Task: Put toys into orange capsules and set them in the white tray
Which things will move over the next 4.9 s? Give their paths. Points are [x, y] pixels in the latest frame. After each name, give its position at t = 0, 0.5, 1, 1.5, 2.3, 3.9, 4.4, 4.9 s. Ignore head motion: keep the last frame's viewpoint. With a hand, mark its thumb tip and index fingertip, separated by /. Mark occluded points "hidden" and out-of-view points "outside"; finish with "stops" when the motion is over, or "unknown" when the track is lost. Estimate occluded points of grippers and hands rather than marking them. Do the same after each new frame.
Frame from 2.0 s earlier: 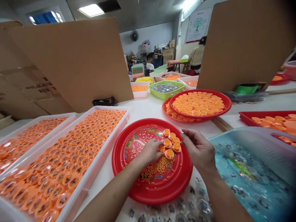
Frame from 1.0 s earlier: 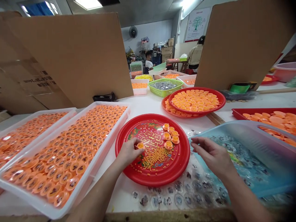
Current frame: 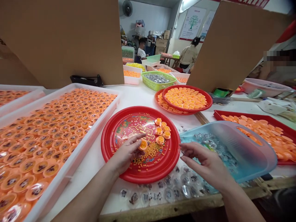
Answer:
orange capsule: [160, 140] [160, 140] [160, 140] [160, 140] [160, 140] [160, 140] [160, 140] [147, 138]
clear disc with cartoon print: [181, 150] [142, 139] [147, 141] [145, 139] [143, 137] hidden hidden hidden
left hand: [143, 140]/[145, 136] [140, 138]/[142, 137] [145, 140]/[144, 138] [146, 142]/[145, 137] [145, 142]/[144, 135] outside/[0, 148] [165, 142]/[158, 135] [149, 141]/[150, 136]
right hand: [183, 155]/[180, 148] [145, 139]/[138, 135] [148, 145]/[145, 141] [146, 143]/[144, 138] [145, 141]/[144, 136] [162, 125]/[162, 119] [188, 116]/[187, 114] [192, 116]/[190, 113]

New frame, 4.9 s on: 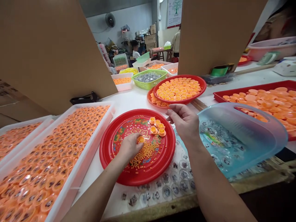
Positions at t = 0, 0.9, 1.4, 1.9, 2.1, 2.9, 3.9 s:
orange capsule: [141, 140] [131, 146] [137, 152] [125, 145] [127, 145] [130, 144] [131, 143]
clear disc with cartoon print: hidden hidden [167, 141] [128, 143] [131, 143] [134, 143] [134, 142]
left hand: [142, 143]/[143, 138] [136, 149]/[135, 142] [143, 156]/[144, 148] [134, 146]/[133, 142] [134, 148]/[134, 141] [132, 145]/[134, 140] [135, 145]/[137, 137]
right hand: [169, 110]/[169, 107] [183, 161]/[179, 158] [168, 141]/[167, 144] [132, 146]/[125, 140] [136, 146]/[129, 140] [138, 147]/[136, 140] [138, 146]/[134, 142]

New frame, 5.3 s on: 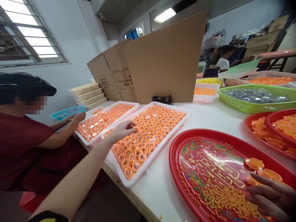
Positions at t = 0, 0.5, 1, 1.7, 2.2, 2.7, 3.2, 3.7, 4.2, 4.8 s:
orange capsule: [255, 180] [255, 180] [255, 180] [253, 179] [238, 181] [221, 184] [220, 178] [225, 176] [225, 176] [227, 179]
clear disc with cartoon print: hidden hidden hidden hidden hidden outside [283, 221] [228, 175] [228, 176] [229, 178]
left hand: [139, 132]/[138, 129] [119, 141]/[123, 139] [123, 136]/[125, 134] [263, 188]/[263, 180] unknown

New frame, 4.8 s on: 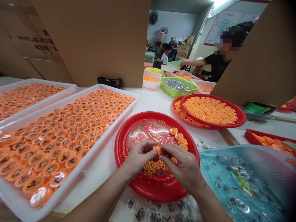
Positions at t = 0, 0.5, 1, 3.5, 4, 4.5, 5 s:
orange capsule: [174, 131] [174, 131] [174, 131] [174, 131] [174, 131] [165, 137] [159, 151]
left hand: [160, 151]/[160, 145] [160, 149]/[160, 143] [160, 152]/[160, 143] [12, 137]/[30, 132] [168, 136]/[172, 127] [166, 140]/[169, 137] [163, 154]/[161, 150]
right hand: [164, 155]/[160, 148] [162, 153]/[158, 148] [167, 154]/[162, 146] [174, 146]/[173, 136] [226, 134]/[226, 130] [234, 135]/[231, 130] unknown

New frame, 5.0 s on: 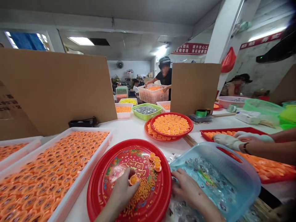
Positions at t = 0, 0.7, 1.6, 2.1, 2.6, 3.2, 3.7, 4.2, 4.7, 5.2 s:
orange capsule: [134, 179] [128, 178] [128, 178] [125, 177] [129, 175] [128, 174] [128, 174] [133, 177] [132, 178] [135, 179]
clear disc with cartoon print: hidden hidden hidden hidden hidden [136, 171] [139, 171] [135, 174] [134, 177] [136, 178]
left hand: [137, 181]/[136, 177] [128, 173]/[129, 172] [128, 179]/[126, 169] [125, 179]/[125, 171] [127, 174]/[131, 169] [125, 173]/[130, 167] [126, 173]/[130, 167] [132, 177]/[135, 170] [133, 178]/[135, 173] [136, 180]/[136, 176]

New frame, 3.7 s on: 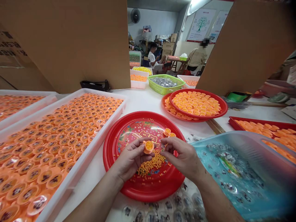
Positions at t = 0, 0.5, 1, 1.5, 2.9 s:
orange capsule: [148, 147] [155, 151] stops
clear disc with cartoon print: [162, 147] [157, 148] [155, 151] [157, 152] [154, 150]
left hand: [147, 145]/[149, 140] [153, 150]/[155, 144] [155, 152]/[155, 146] [159, 155]/[156, 149] [156, 158]/[156, 149]
right hand: [163, 151]/[160, 143] [157, 155]/[156, 146] [157, 156]/[154, 148] [158, 157]/[157, 153] [159, 155]/[156, 147]

